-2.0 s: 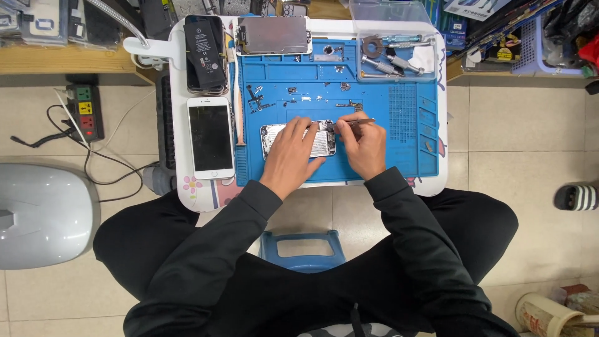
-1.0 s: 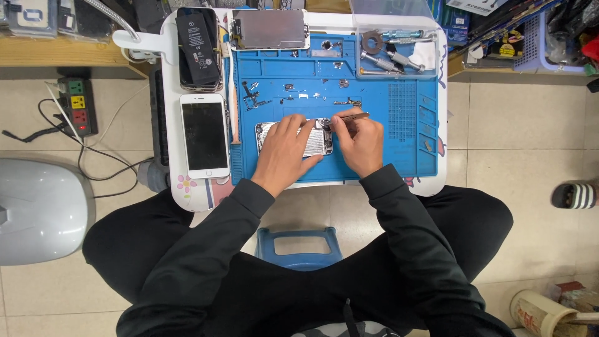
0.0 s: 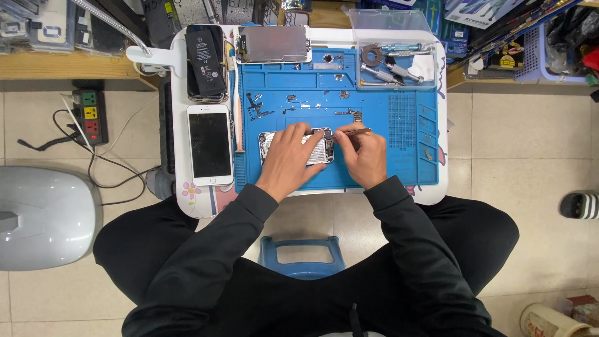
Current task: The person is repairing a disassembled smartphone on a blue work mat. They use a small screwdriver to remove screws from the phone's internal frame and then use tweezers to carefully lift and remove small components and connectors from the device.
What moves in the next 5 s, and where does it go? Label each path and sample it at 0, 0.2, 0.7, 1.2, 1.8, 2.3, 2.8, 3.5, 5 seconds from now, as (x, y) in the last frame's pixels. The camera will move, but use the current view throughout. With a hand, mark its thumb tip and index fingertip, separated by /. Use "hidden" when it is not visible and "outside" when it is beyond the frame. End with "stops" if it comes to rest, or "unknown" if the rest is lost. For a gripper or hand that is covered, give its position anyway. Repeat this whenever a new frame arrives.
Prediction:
metal tweezers: (351, 132) (353, 133) (354, 134) (357, 144) (364, 141) (360, 144) stops
left hand: (321, 165)/(321, 135) (322, 165)/(323, 135) (322, 167)/(322, 135) (320, 156)/(322, 151) (326, 155)/(328, 152) (317, 157)/(319, 150) (319, 158)/(322, 150) stops
right hand: (338, 131)/(336, 136) (339, 130)/(337, 137) (340, 131)/(337, 137) (340, 146)/(336, 148) (349, 142)/(344, 145) (348, 144)/(345, 146) stops

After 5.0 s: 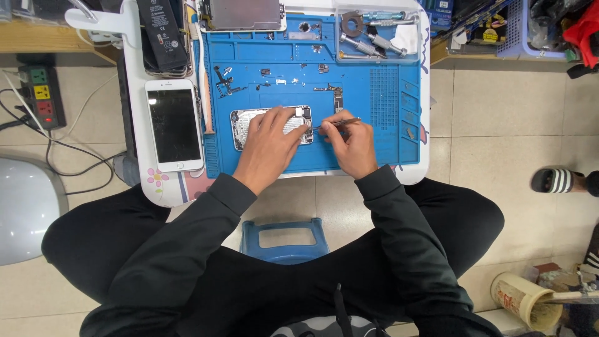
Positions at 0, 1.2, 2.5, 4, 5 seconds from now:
metal tweezers: (337, 124) (335, 124) (372, 142) stops
small silver screwdriver: (386, 44) (386, 44) (386, 44) (359, 109) (336, 118)
right hand: (324, 124)/(322, 124) (323, 125)/(322, 126) (378, 147)/(371, 138) (359, 113)/(360, 104) (328, 120)/(328, 118)

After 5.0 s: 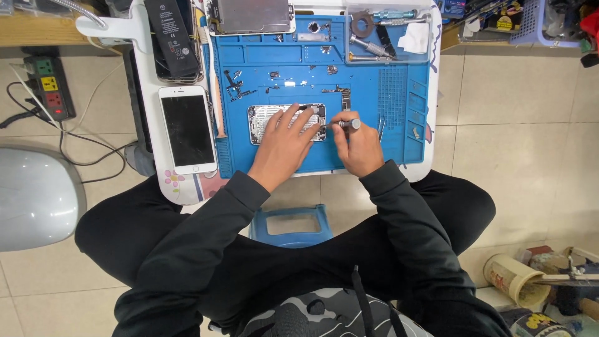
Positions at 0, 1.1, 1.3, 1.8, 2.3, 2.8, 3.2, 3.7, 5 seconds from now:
small silver screwdriver: (344, 124) (339, 125) (338, 126) (325, 117) (325, 116) (325, 117) (326, 113) (330, 109) (389, 45)
right hand: (336, 125)/(336, 121) (327, 123)/(333, 121) (326, 124)/(334, 112) (329, 113)/(329, 112) (330, 117)/(327, 112) (328, 120)/(327, 116) (330, 117)/(330, 113) (333, 118)/(331, 111) (409, 47)/(405, 31)

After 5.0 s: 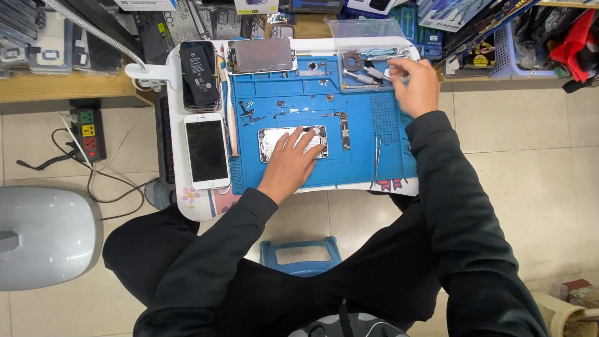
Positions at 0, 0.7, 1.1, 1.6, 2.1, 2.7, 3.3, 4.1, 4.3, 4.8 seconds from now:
left hand: (315, 160)/(322, 146) (285, 168)/(287, 160) (94, 299)/(111, 303) outside/(79, 334) (39, 165)/(64, 148) (110, 159)/(109, 157) (142, 162)/(138, 164) (137, 164)/(139, 171) (137, 159)/(146, 172) (128, 146)/(128, 158)
right hand: (394, 74)/(389, 63) (378, 147)/(389, 153) (499, 271)/(480, 269) (550, 312)/(551, 300) (538, 143)/(517, 127) (482, 136)/(473, 132) (474, 131)/(465, 130) (476, 122)/(472, 132) (468, 119)/(471, 132) (521, 124)/(513, 134)

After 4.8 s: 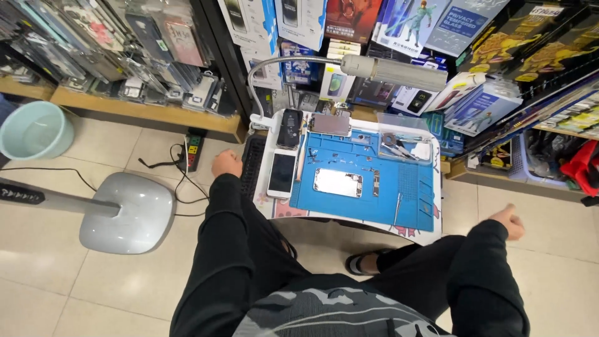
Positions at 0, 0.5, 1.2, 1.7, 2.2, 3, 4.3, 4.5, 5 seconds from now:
metal tweezers: (397, 209) (397, 209) (397, 209) (397, 209) (397, 209) (397, 209) (377, 149) stops
left hand: (236, 159)/(235, 165) (248, 168)/(241, 175) (263, 230)/(253, 213) (284, 247)/(281, 239) outside (336, 207)/(340, 206) (343, 193)/(349, 180) (342, 193)/(349, 178) (342, 193)/(352, 174)
right hand: (513, 207)/(508, 214) (545, 242)/(537, 222) (430, 256)/(445, 243) (451, 231)/(460, 228) (454, 240)/(456, 241) (399, 206)/(408, 216) (378, 149)/(379, 147) stops

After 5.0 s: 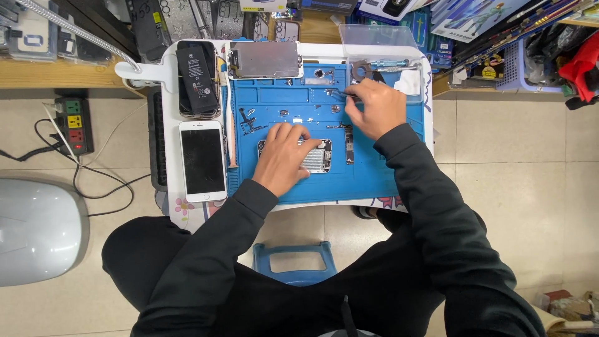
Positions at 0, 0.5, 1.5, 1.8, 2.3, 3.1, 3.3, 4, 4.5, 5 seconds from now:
metal tweezers: (348, 94) (348, 97) (359, 106) (348, 98) (349, 94) (350, 94) (350, 96) (341, 125) (341, 123) (335, 124)
left hand: (304, 173)/(315, 145) (299, 156)/(315, 131) (308, 135)/(309, 125) (311, 138)/(311, 132) (312, 138)/(312, 134) (310, 137)/(310, 131) (307, 132)/(307, 122) (307, 133)/(313, 128) (306, 128)/(309, 126) (304, 127)/(308, 126)
right hand: (349, 96)/(348, 93) (349, 98)/(348, 96) (355, 104)/(351, 100) (350, 98)/(346, 97) (352, 97)/(349, 94) (352, 94)/(348, 92) (353, 96)/(349, 94) (343, 120)/(338, 119) (352, 119)/(344, 118) (343, 122)/(336, 122)

